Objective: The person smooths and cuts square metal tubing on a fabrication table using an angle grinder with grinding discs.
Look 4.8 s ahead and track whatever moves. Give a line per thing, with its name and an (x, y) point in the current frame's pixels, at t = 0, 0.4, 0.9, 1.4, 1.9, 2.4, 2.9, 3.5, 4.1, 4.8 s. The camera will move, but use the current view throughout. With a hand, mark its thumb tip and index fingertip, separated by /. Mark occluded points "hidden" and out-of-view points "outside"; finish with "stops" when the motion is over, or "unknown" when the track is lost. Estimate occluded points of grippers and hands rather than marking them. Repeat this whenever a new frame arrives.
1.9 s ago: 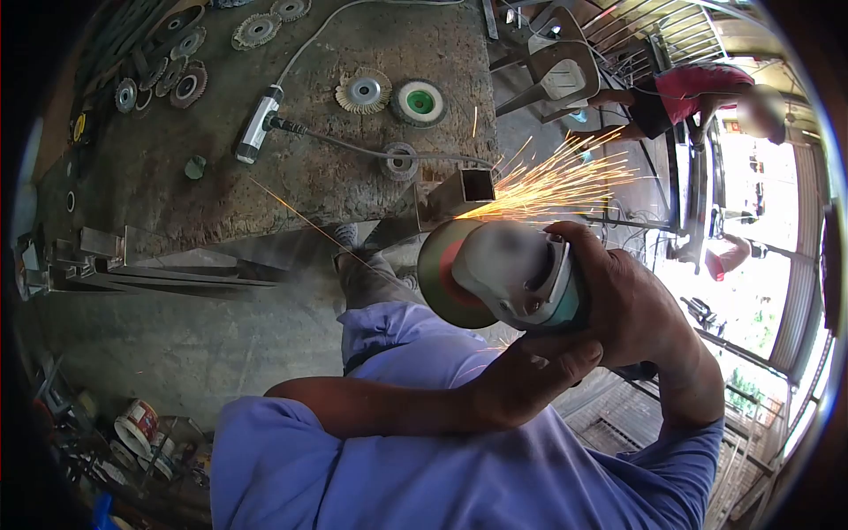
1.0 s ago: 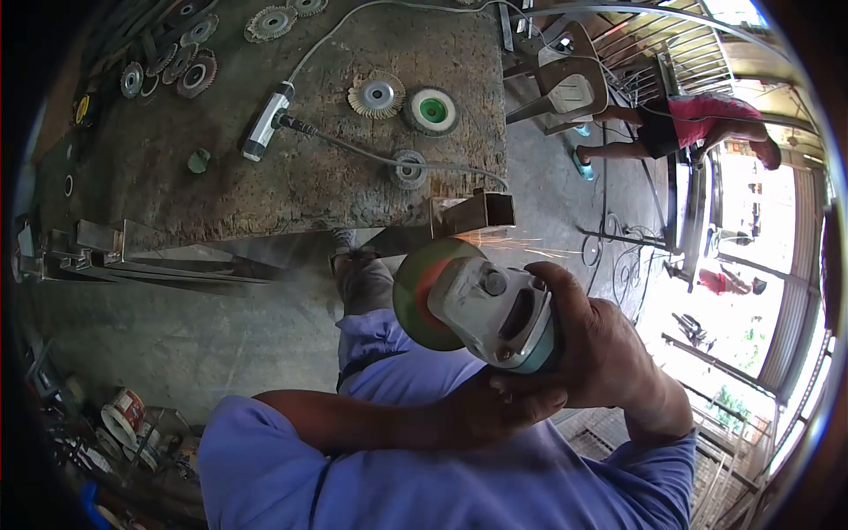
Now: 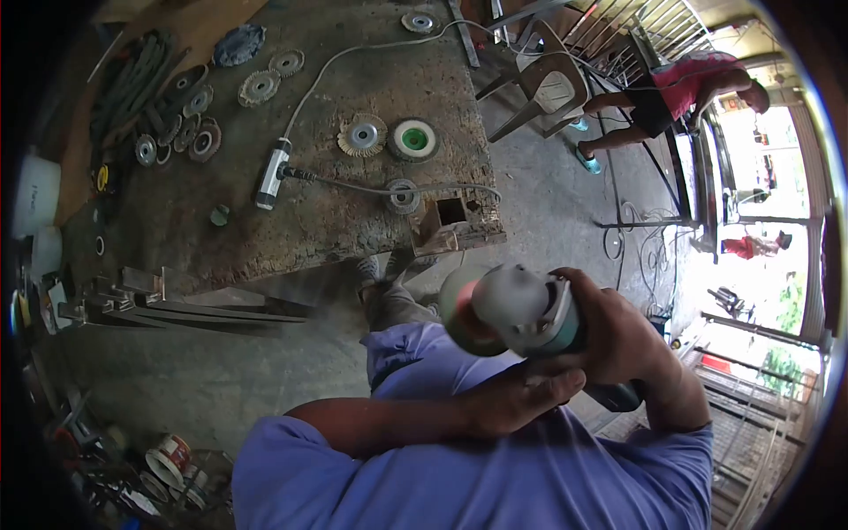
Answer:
green angle grinder: (537, 321) (639, 326) (626, 372) (631, 385) (613, 407) (550, 468) (552, 457) (583, 428) (632, 325) (569, 200)
square steel tube post: (427, 245) (427, 245) (419, 264) (407, 250) (306, 329) (238, 324) (232, 301) stops
left hand: (581, 378)/(584, 373) (559, 388)/(541, 336) (448, 275)/(414, 249) (445, 257)/(426, 253) (327, 340)/(310, 337) (239, 317)/(229, 314) (230, 307)/(215, 317) (465, 420)/(455, 389) (599, 391)/(591, 343) (542, 294)/(519, 239)
right hand: (541, 367)/(556, 277) (670, 339)/(627, 292) (653, 381)/(632, 339) (650, 402)/(638, 360) (642, 424)/(627, 376) (592, 484)/(568, 434) (593, 465)/(566, 426) (607, 430)/(584, 398) (610, 364)/(622, 317) (538, 230)/(539, 202)

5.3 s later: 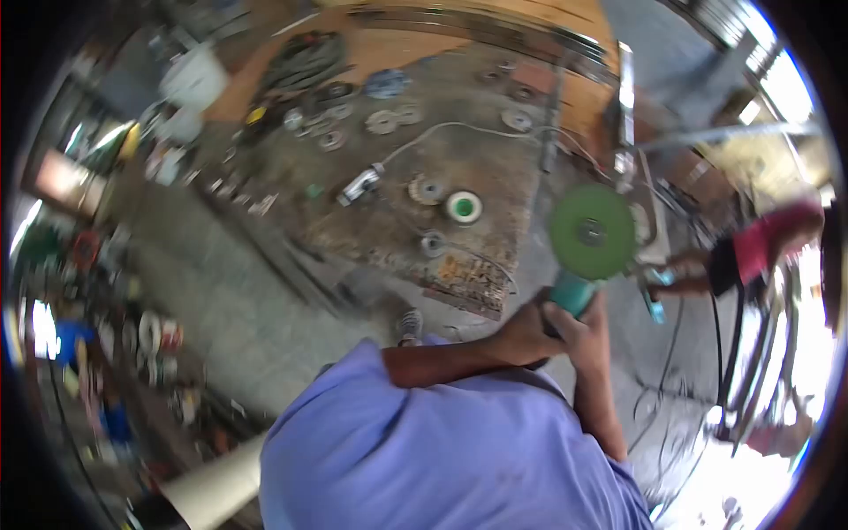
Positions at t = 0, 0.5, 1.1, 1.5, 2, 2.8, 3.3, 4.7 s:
green angle grinder: (575, 282) (592, 248) (529, 185) (528, 157) (534, 172) (525, 223) (492, 404) (444, 278)
square steel tube post: hidden hidden hidden hidden (474, 24) (498, 46) (441, 160) (394, 101)
left hand: (569, 344)/(571, 301) (605, 306)/(601, 277) (564, 226)/(551, 217) (579, 171)/(548, 170) (586, 171)/(564, 180) (578, 216)/(550, 222) (556, 388)/(524, 388) (511, 278)/(486, 287)
right hand: (553, 307)/(572, 282) (614, 289)/(606, 251) (589, 166)/(587, 156) (561, 65)/(560, 57) (552, 48)/(554, 33) (530, 71)/(526, 63) (429, 192)/(446, 176) (481, 256)/(430, 258)

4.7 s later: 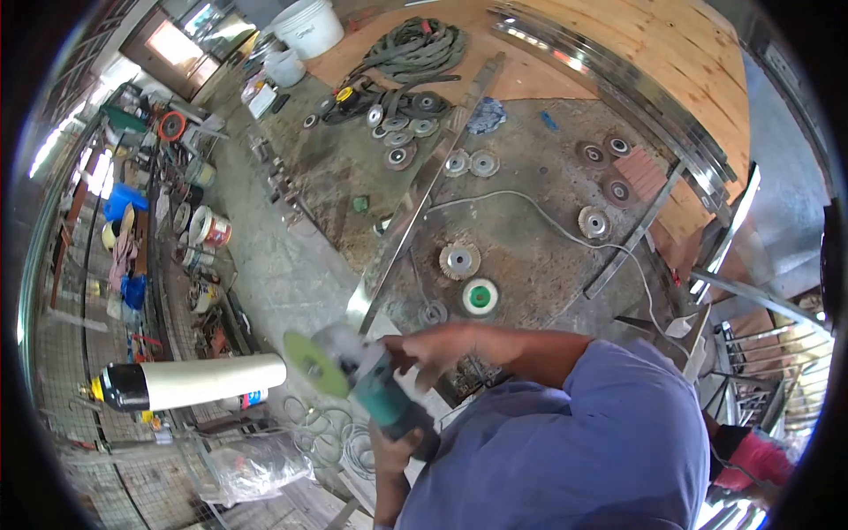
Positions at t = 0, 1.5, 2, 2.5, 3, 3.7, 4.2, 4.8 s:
green angle grinder: (375, 391) outside outside outside (346, 521) (430, 491) (442, 462) (390, 446)
square steel tube post: (424, 185) (289, 315) (246, 387) (311, 381) (326, 351) (319, 334) (314, 346) (305, 338)
left hand: (420, 428)/(413, 411) (285, 336)/(295, 300) (284, 431)/(276, 421) (320, 405)/(326, 386) (330, 370)/(343, 351) (335, 345)/(337, 312) (323, 357)/(334, 330) (315, 353)/(338, 332)
right hand: (412, 395)/(377, 367) outside outside outside outside/(366, 519) (432, 503)/(453, 475) (441, 470)/(458, 441) (387, 453)/(408, 431)

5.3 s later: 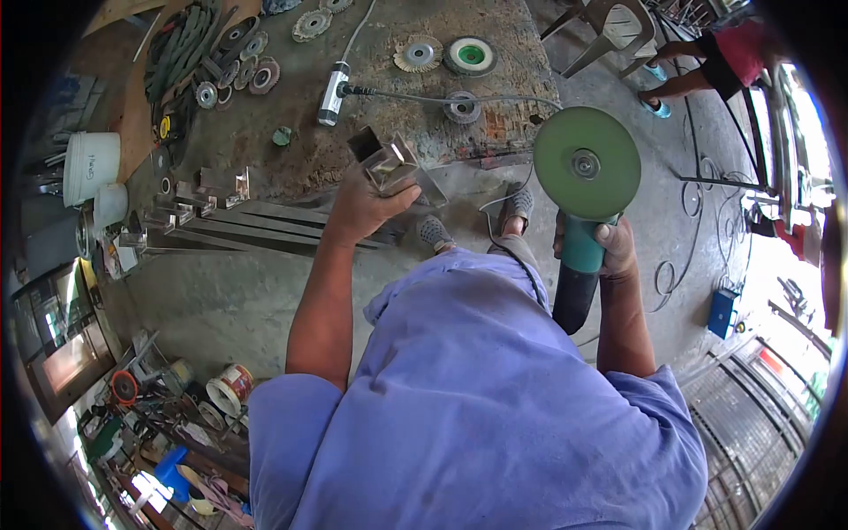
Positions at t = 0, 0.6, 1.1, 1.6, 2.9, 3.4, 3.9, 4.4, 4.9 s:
green angle grinder: (582, 232) (613, 245) (622, 233) (627, 216) (638, 225) (640, 225) (653, 212) (661, 192) (661, 175)
square steel tube post: (400, 175) (455, 150) (448, 152) (451, 147) (433, 166) (451, 165) (461, 159) (450, 154) (431, 166)
left hand: (414, 190)/(404, 163) (489, 171)/(435, 118) (466, 164)/(439, 126) (439, 155)/(441, 137) (448, 174)/(429, 151) (445, 174)/(436, 138) (443, 184)/(473, 154) (459, 178)/(435, 151) (458, 167)/(422, 148)
right hand: (601, 230)/(568, 203) (641, 248)/(600, 207) (648, 233)/(608, 199) (654, 212)/(613, 178) (668, 230)/(622, 181) (668, 225)/(626, 184) (682, 210)/(640, 180) (687, 184)/(644, 160) (691, 168)/(645, 140)

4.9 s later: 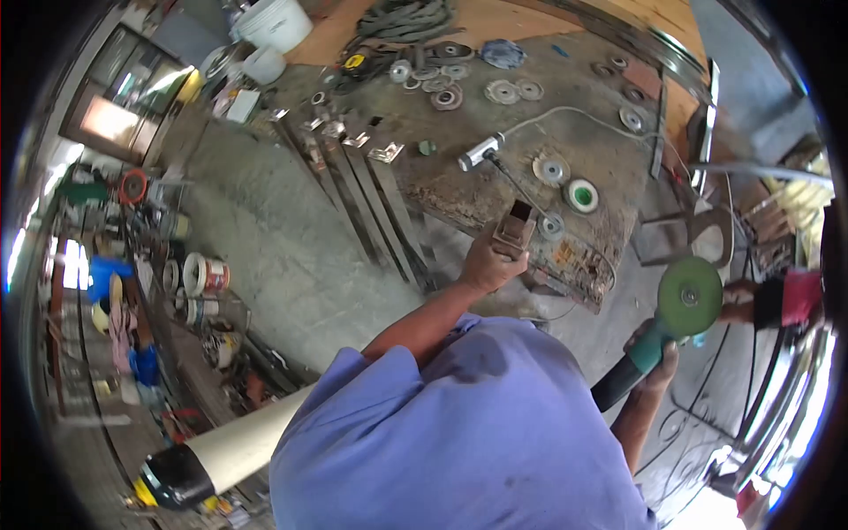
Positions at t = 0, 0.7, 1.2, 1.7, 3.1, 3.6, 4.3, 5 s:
green angle grinder: (649, 344) (660, 347) (670, 382) (670, 405) (777, 242) (770, 190) (780, 228) (759, 383)
square steel tube post: (509, 242) (426, 216) (429, 217) (421, 212) stops
square steel tube post: hidden hidden hidden hidden (608, 41) (608, 41) (603, 78) (565, 119)
left hand: (524, 256)/(511, 228) (446, 201)/(430, 208) (448, 205)/(412, 201) (440, 219)/(418, 226) (673, 85)/(665, 79) (683, 80)/(684, 92) (639, 42)/(647, 44) (711, 134)/(734, 132)
right hand: (672, 347)/(653, 317) (677, 347)/(658, 318) (693, 384)/(674, 359) (693, 417)/(691, 369) (784, 240)/(775, 238) (775, 185)/(768, 194) (789, 225)/(778, 227) (768, 387)/(761, 365)

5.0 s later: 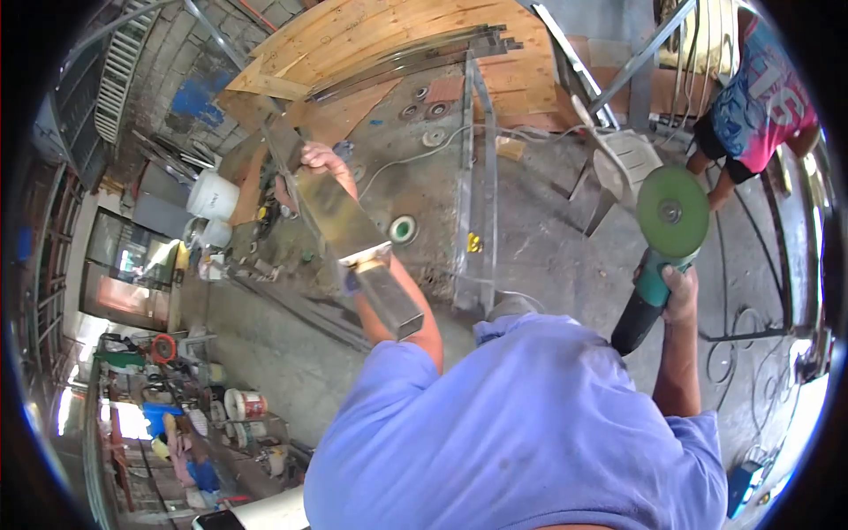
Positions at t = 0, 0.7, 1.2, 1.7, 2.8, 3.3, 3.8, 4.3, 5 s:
green angle grinder: (656, 272) (541, 435) (540, 495) (645, 464) (541, 450) (491, 409) (455, 308) (387, 285) (374, 260)
square steel tube post: (325, 199) (188, 182) (216, 197) (243, 197) (395, 303) (411, 312) (357, 288) (362, 289) (366, 294)
left hand: (281, 176)/(296, 150) (148, 277)/(150, 253) (164, 339)/(171, 358) outside (353, 363)/(355, 360) (375, 316)/(383, 326) (328, 288)/(311, 277) (317, 296)/(307, 280) (319, 300)/(311, 284)
right hand: (667, 268)/(652, 248) (549, 442)/(543, 404) (544, 508)/(547, 465) (657, 475)/(652, 436) (542, 454)/(547, 425) (486, 413)/(497, 385) (449, 299)/(462, 282) (376, 278)/(400, 261) (363, 252)/(386, 238)

